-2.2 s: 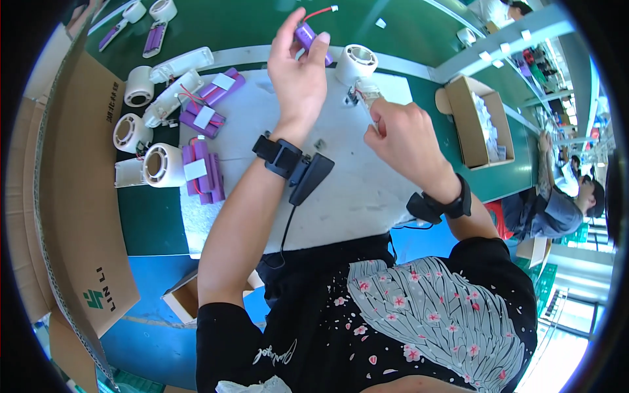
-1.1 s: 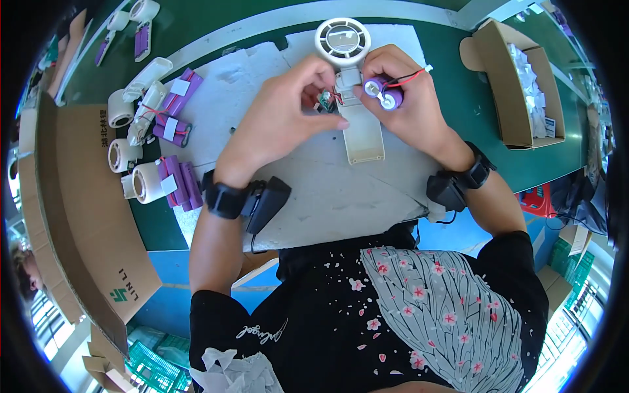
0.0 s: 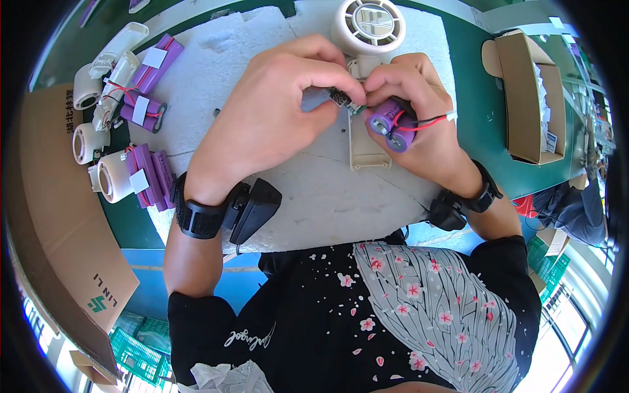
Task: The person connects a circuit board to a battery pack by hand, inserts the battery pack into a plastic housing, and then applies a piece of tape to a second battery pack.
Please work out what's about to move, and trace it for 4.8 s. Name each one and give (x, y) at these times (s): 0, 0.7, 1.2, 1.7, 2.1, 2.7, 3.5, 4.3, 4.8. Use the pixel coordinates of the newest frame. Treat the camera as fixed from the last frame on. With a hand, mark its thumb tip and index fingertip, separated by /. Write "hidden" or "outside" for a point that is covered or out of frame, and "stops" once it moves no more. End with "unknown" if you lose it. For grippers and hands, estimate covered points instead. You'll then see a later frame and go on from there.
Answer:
purple battery pack with wire lead: (392, 124) (435, 99) (416, 118) (402, 127) (420, 127) (432, 102) (419, 98) (418, 106) (421, 106)
small green circuit board: (345, 100) (338, 88) (336, 83) (343, 88) (344, 83) (340, 93) (340, 76) (344, 69) (346, 67)
left hand: (330, 102)/(354, 82) (334, 105)/(349, 91) (338, 102)/(348, 84) (343, 109)/(353, 87) (346, 111)/(355, 93) (359, 91)/(357, 85) (342, 102)/(357, 73) (337, 96)/(349, 57) (337, 96)/(340, 62)
right hand: (370, 112)/(369, 84) (378, 99)/(388, 73) (378, 105)/(394, 94) (366, 125)/(383, 114) (390, 121)/(396, 116) (391, 95)/(388, 86) (376, 95)/(369, 81) (375, 98)/(369, 88) (377, 98)/(372, 89)

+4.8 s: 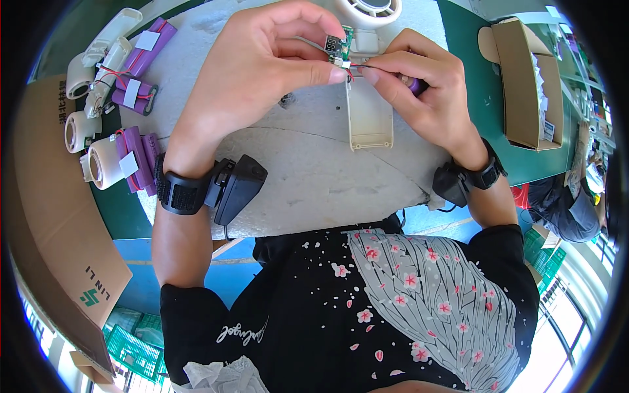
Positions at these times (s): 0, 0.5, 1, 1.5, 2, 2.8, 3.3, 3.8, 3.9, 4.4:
purple battery pack with wire lead: (417, 84) (415, 85) (416, 88) (414, 91) (407, 76) (409, 66) (412, 64) (422, 74) stops
small green circuit board: (340, 47) (340, 47) (346, 47) (358, 51) (363, 57) (367, 50) (371, 50) (371, 58) stops
left hand: (331, 74)/(333, 40) (329, 75)/(335, 40) (333, 73)/(342, 37) (340, 69)/(364, 37) (339, 69)/(363, 39) (332, 63)/(347, 41) (339, 64)/(351, 44) (353, 78)/(363, 46) (353, 79)/(363, 45) (349, 76)/(357, 43)
right hand: (372, 76)/(366, 67) (372, 77)/(364, 68) (371, 79)/(366, 69) (367, 81)/(370, 76) (367, 69)/(372, 38) (361, 64)/(369, 33) (367, 64)/(373, 35) (381, 69)/(382, 42) (379, 67)/(381, 42) (381, 68)/(383, 47)

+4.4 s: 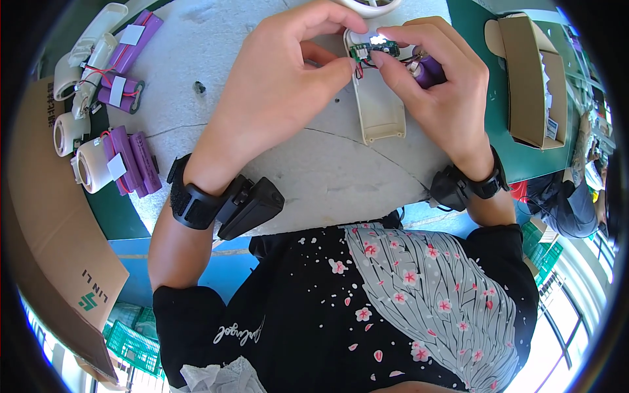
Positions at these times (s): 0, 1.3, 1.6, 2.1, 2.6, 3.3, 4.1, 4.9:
purple battery pack with wire lead: (427, 69) (424, 64) (421, 63) (423, 78) (419, 72) (383, 89) (368, 84) (363, 84)
white plastic handheld fan housing: (375, 67) (375, 67) (375, 66) (346, 50) (352, 48) (349, 58) stops
small green circuit board: (374, 49) (378, 54) (375, 53) (341, 29) (347, 30) (355, 30) (353, 34) (342, 36)
left hand: (349, 66)/(358, 31) (348, 51)/(385, 41) (353, 57)/(387, 42) (352, 53)/(396, 14) (338, 47)/(356, 13) (349, 40)/(355, 16) (345, 37)/(360, 13) (361, 71)/(362, 21)
right hand: (383, 58)/(386, 36) (380, 65)/(390, 47) (378, 67)/(388, 44) (452, 126)/(382, 27) (448, 127)/(376, 32) (394, 129)/(367, 43) (382, 123)/(368, 71) (377, 118)/(378, 69)

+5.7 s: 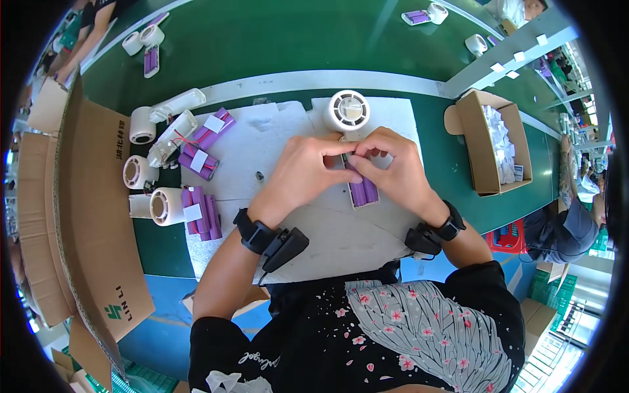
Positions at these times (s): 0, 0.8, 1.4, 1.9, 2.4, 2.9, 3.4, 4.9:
purple battery pack with wire lead: (363, 187) (363, 181) (354, 18) stops
white plastic handheld fan housing: (355, 149) (352, 148) (359, 5) stops
purple battery pack with wire lead: (212, 128) (212, 128) (208, 120) (351, 124) (385, 86) (384, 91) stops
left hand: (354, 178)/(356, 145) (356, 174)/(362, 134) (241, 125)/(229, 98) (327, 130)/(353, 79) (385, 74)/(384, 71) (395, 96)/(391, 80) (403, 104)/(400, 87) (398, 92)/(398, 85)
right hand: (353, 164)/(360, 154) (370, 209)/(358, 166) (345, 109)/(341, 99) (343, 118)/(324, 103) (385, 92)/(372, 87) (384, 119)/(378, 122) stops

